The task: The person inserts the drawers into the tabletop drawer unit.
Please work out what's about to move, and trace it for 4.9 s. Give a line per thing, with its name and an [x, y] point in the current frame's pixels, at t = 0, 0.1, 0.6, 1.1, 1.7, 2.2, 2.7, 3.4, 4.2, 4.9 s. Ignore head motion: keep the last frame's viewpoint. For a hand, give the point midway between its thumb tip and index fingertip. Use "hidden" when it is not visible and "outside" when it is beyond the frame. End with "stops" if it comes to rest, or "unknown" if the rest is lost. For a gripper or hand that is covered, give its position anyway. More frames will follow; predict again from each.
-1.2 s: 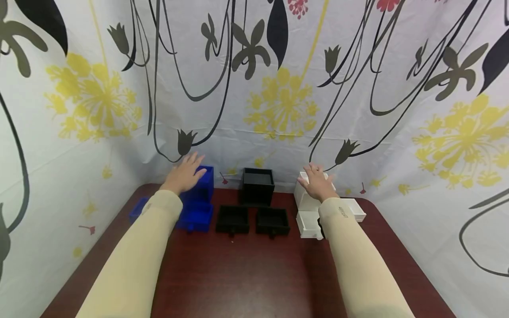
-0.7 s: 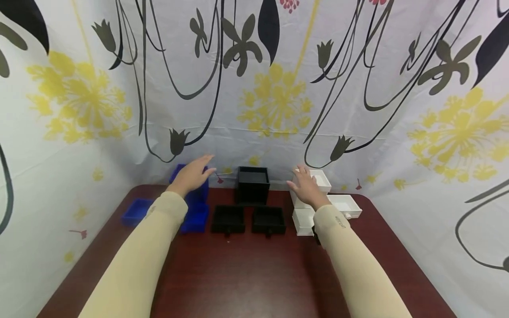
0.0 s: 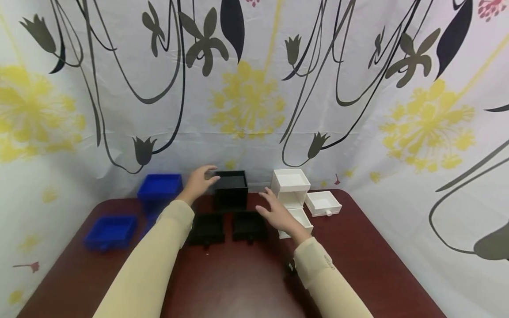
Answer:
small black drawer with knob: [249, 226] [249, 226] [249, 226] [249, 226] [249, 226] [248, 223] [248, 222] [241, 219] [234, 218] [232, 216]
right hand: [263, 199] [263, 202] [262, 205] [264, 228] [256, 240] [250, 235] [251, 233] [244, 229] [236, 228] [234, 226]

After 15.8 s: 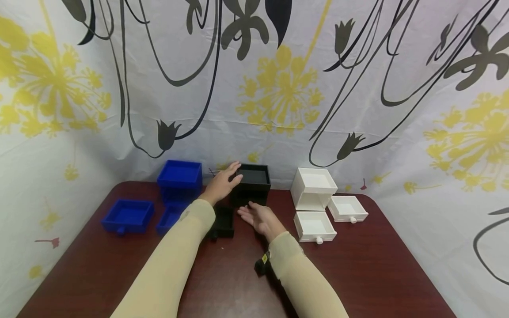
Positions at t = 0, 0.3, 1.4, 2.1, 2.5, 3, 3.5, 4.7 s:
small black drawer with knob: [222, 223] [222, 223] [222, 223] [222, 223] [220, 220] [225, 217] [230, 215] [244, 207]
right hand: [252, 203] [252, 203] [251, 233] [217, 240] [214, 234] [222, 229] [230, 227] [246, 219]

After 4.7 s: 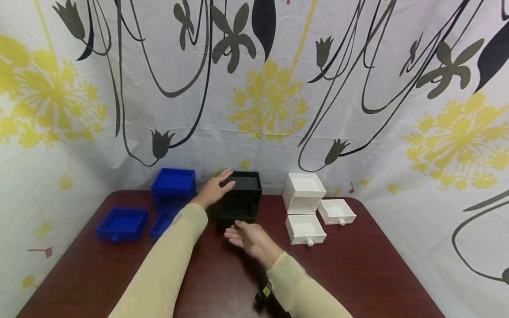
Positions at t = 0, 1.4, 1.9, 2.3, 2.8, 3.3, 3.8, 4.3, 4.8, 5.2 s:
small black drawer with knob: [237, 211] [243, 209] [242, 208] [242, 206] [242, 206] [242, 206] [243, 204] stops
right hand: [239, 223] [245, 221] [244, 219] [244, 218] [243, 218] [244, 216] [244, 214] stops

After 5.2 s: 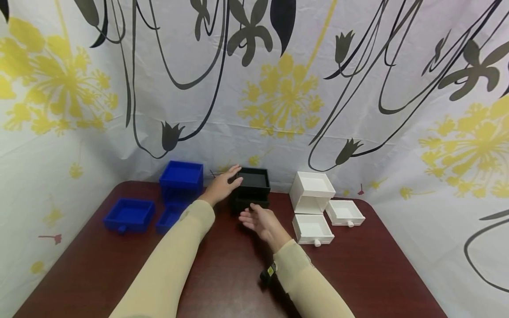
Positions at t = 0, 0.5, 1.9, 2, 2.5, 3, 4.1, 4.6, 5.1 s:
right hand: [252, 207] [252, 206] [252, 202] [253, 202] [252, 202] [252, 199] [252, 198] [252, 199] [268, 205]

